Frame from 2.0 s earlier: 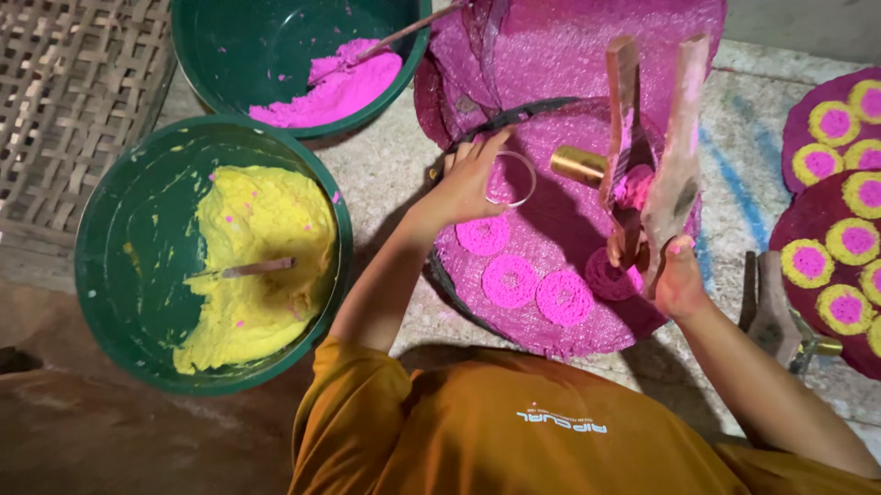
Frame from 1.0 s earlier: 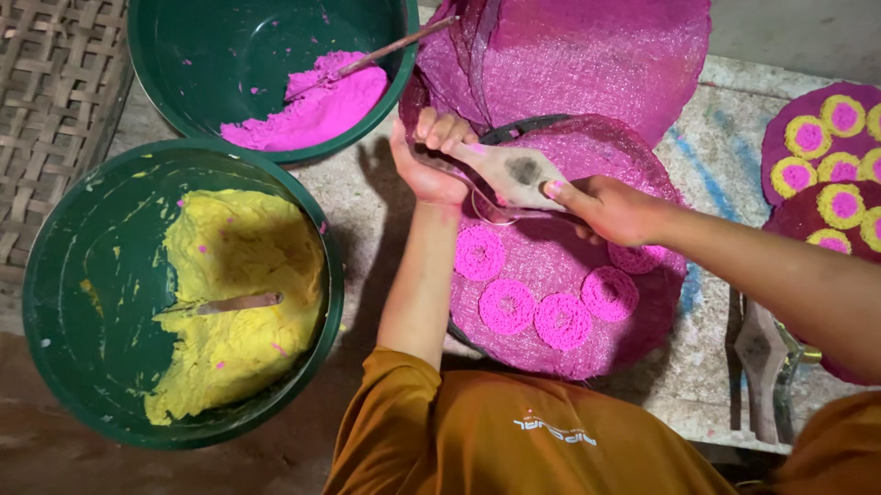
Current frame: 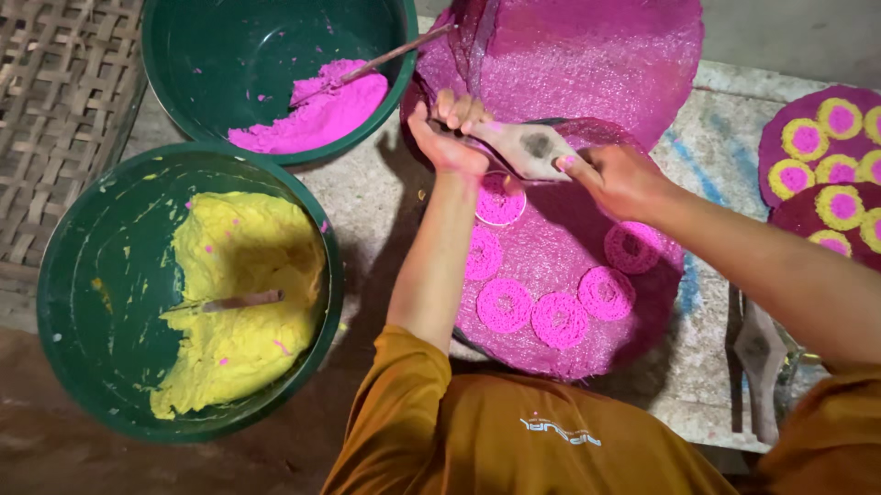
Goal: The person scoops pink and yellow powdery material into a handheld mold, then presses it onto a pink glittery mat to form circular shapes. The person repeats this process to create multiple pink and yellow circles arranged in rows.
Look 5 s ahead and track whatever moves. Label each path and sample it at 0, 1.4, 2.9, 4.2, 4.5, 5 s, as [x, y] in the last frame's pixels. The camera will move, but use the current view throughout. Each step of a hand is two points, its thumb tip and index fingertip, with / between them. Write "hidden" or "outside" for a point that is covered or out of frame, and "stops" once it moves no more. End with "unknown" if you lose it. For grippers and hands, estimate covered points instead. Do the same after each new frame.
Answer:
wooden dough press with brass nozzle: [530, 150] [691, 201] [39, 308] [117, 85] [118, 85] [23, 96]
thin white ring: [500, 199] [522, 198] [490, 264] stops
wooden spatula with pink-coated tip: [383, 59] [383, 59] [383, 59] [308, 169] [272, 151] [283, 94]
left hand: [418, 98]/[441, 115] [526, 232]/[511, 148] outside/[79, 319] [159, 115]/[143, 99] [163, 115]/[151, 104] [63, 112]/[40, 106]
right hand: [562, 165]/[574, 174] [716, 260]/[667, 255] [175, 180]/[131, 195] [252, 159]/[240, 151] [226, 157]/[220, 144] [224, 121]/[204, 89]

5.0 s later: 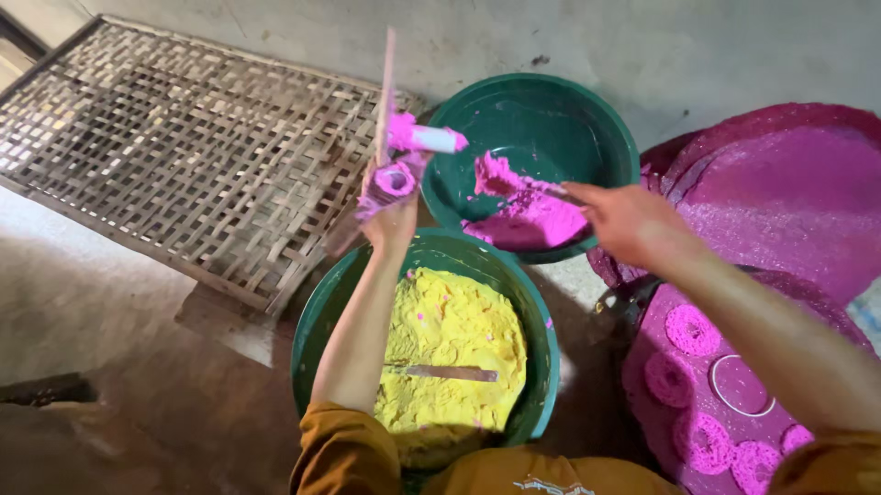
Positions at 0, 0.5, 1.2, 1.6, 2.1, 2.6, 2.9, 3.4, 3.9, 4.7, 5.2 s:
wooden dough press with brass nozzle: [395, 162] [481, 232] [446, 228] [454, 211] [467, 215] [495, 291] [473, 283] [436, 238] [447, 200] [564, 277] [721, 483]
wooden spatula with pink-coated tip: [553, 191] [602, 213] [580, 246] [517, 287] [529, 285] [613, 289] [603, 284] [585, 263] [539, 244] [592, 155] [592, 155]
left hand: [417, 178]/[399, 171] [498, 249]/[488, 211] [464, 251]/[448, 219] [468, 224]/[455, 197] [478, 231]/[472, 201] [524, 308]/[532, 260] [501, 303]/[494, 253] [463, 252]/[447, 212] [465, 230]/[455, 205] [535, 331]/[550, 307] outside/[713, 470]
right hand: [585, 212]/[565, 184] [634, 244]/[571, 216] [618, 288]/[588, 259] [544, 322]/[530, 279] [555, 316]/[538, 275] [553, 323]/[543, 308] [637, 316]/[601, 295] [620, 301]/[589, 267] [554, 274]/[543, 241] [655, 242]/[638, 162] outside

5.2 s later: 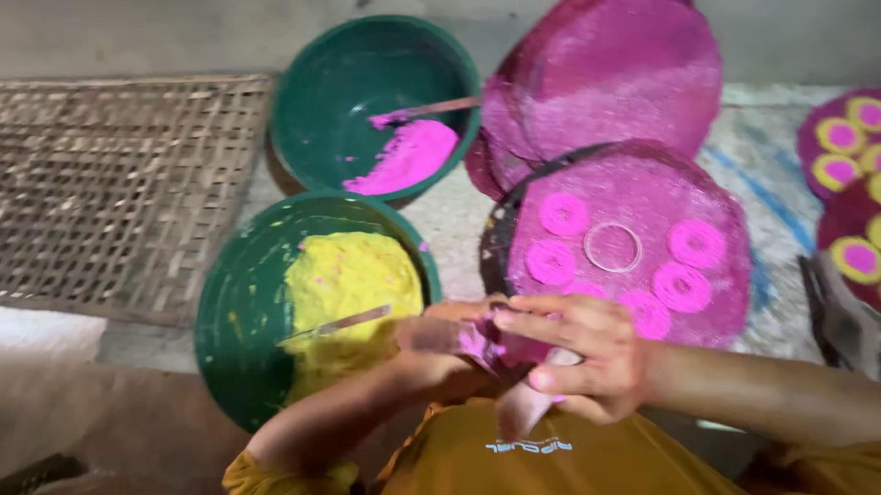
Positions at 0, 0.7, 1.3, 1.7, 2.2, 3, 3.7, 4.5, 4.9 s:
wooden dough press with brass nozzle: [502, 357] [825, 231] [692, 242] [681, 190] [646, 191] [643, 199] [814, 208] [843, 224] [712, 191]
thin white ring: [613, 247] [629, 243] [617, 236] [617, 236] [617, 236] [616, 235] [615, 234] [653, 205] [647, 208]
left hand: [520, 375]/[519, 349] [622, 254]/[634, 231] [591, 165]/[641, 142] [580, 147]/[586, 130] [545, 157]/[555, 149] [551, 159]/[561, 152] [619, 261]/[615, 190] [663, 204]/[649, 157] [595, 109]/[638, 118]
right hand: [552, 393]/[534, 368] [821, 324]/[788, 253] [764, 265]/[700, 288] [749, 186]/[724, 244] [697, 193]/[697, 244] [692, 210]/[708, 253] outside/[789, 252] outside/[818, 280] [759, 203]/[752, 257]

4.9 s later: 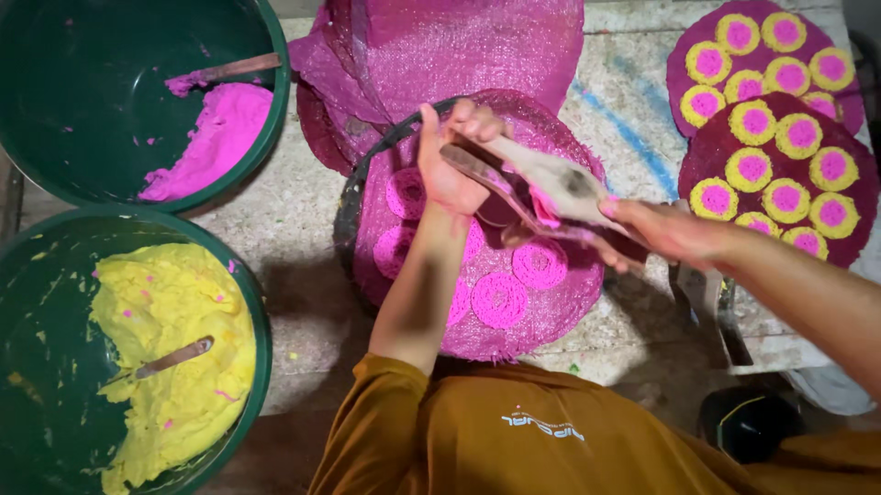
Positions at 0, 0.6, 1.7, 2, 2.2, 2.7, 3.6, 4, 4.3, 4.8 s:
wooden dough press with brass nozzle: [553, 195] [542, 172] [550, 147] [574, 126] [618, 126] [666, 178] [517, 486] outside [9, 463] outside
thin white ring: [498, 206] [498, 206] [498, 206] [498, 206] [498, 206] [517, 189] [464, 139] stops
left hand: [414, 106]/[460, 118] [420, 108]/[447, 128] [454, 106]/[516, 131] [485, 142]/[493, 141] [503, 185]/[490, 134] [523, 226]/[503, 147] outside/[499, 465] outside outside/[76, 437] [35, 346]/[53, 327]
right hand: [604, 201]/[603, 254] [576, 181]/[597, 214] [592, 166]/[598, 184] [612, 156]/[601, 170] [660, 163]/[628, 180] [692, 236]/[636, 237] outside/[561, 409] outside [137, 345]/[111, 339] outside

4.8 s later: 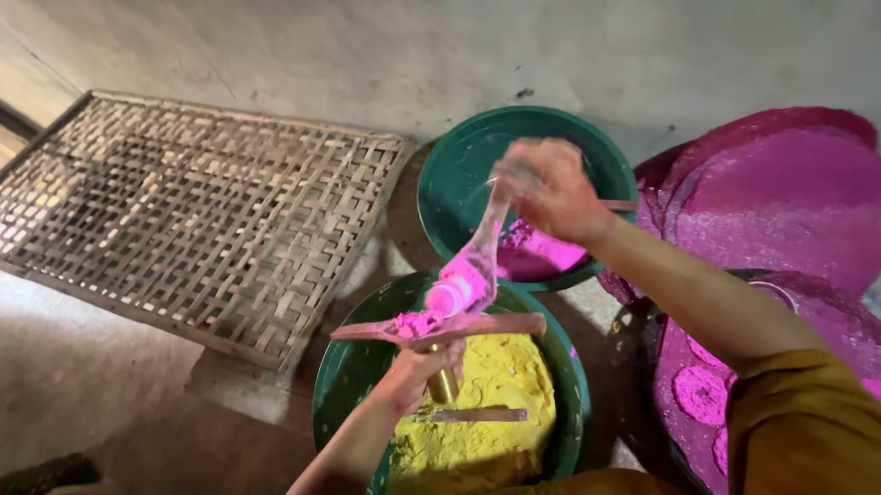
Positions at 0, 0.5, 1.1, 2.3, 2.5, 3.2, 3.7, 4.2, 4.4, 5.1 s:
wooden dough press with brass nozzle: [452, 305] [397, 286] [493, 314] [462, 258] [462, 244] [443, 262] [462, 303] [475, 282] [506, 292] [512, 264]
wooden spatula with pink-coated tip: [613, 205] [568, 201] [657, 330] [554, 319] [538, 308] [620, 305] [610, 252] [607, 285] [625, 280] [608, 258]
left hand: [458, 354]/[461, 343] [419, 322]/[419, 310] [512, 321]/[506, 274] [481, 271]/[470, 237] [480, 269]/[473, 238] [452, 290]/[437, 262] [446, 366]/[475, 340] [492, 334]/[490, 294] [520, 325]/[493, 252] [528, 306]/[489, 228]
right hand: [516, 205]/[498, 181] [597, 220]/[587, 208] [573, 351]/[546, 323] [573, 346]/[557, 310] [557, 333]/[542, 299] [620, 335]/[584, 315] [630, 271]/[593, 242] [641, 310]/[609, 289] [652, 301]/[619, 284] [625, 279]/[617, 257]

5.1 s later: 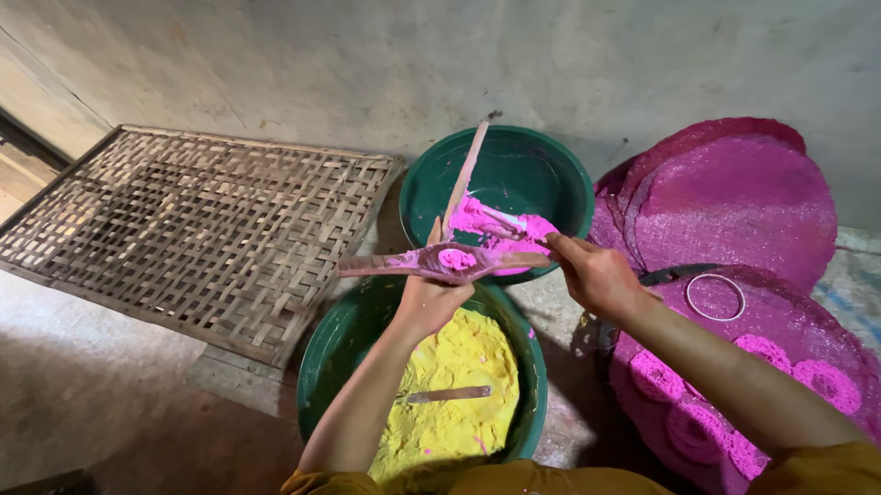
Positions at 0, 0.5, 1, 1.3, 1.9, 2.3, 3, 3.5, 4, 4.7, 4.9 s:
wooden dough press with brass nozzle: [454, 245] [434, 229] [430, 256] [429, 252] [437, 266] [430, 263] [457, 279] [424, 256] [427, 240] [412, 277] [432, 273]
wooden spatula with pink-coated tip: [542, 241] [555, 219] [539, 250] [548, 251] [559, 250] [552, 257] [548, 282] [491, 268] [486, 296] [556, 260] [573, 252]
left hand: [469, 283]/[434, 214] [458, 267]/[454, 246] [420, 305]/[434, 276] [416, 299]/[430, 277] [428, 309]/[453, 271] [428, 300]/[435, 271] [463, 306]/[443, 249] [455, 280]/[439, 246] [441, 265]/[434, 240] [437, 295]/[442, 279] [460, 285]/[452, 258]
right hand: [555, 256]/[546, 236] [569, 235]/[538, 209] [560, 256]/[540, 253] [570, 266]/[548, 256] [575, 267]/[560, 253] [567, 276]/[562, 259] [544, 304]/[510, 276] [523, 300]/[491, 265] [501, 311]/[491, 284] [514, 289]/[503, 280] [498, 292]/[484, 280]

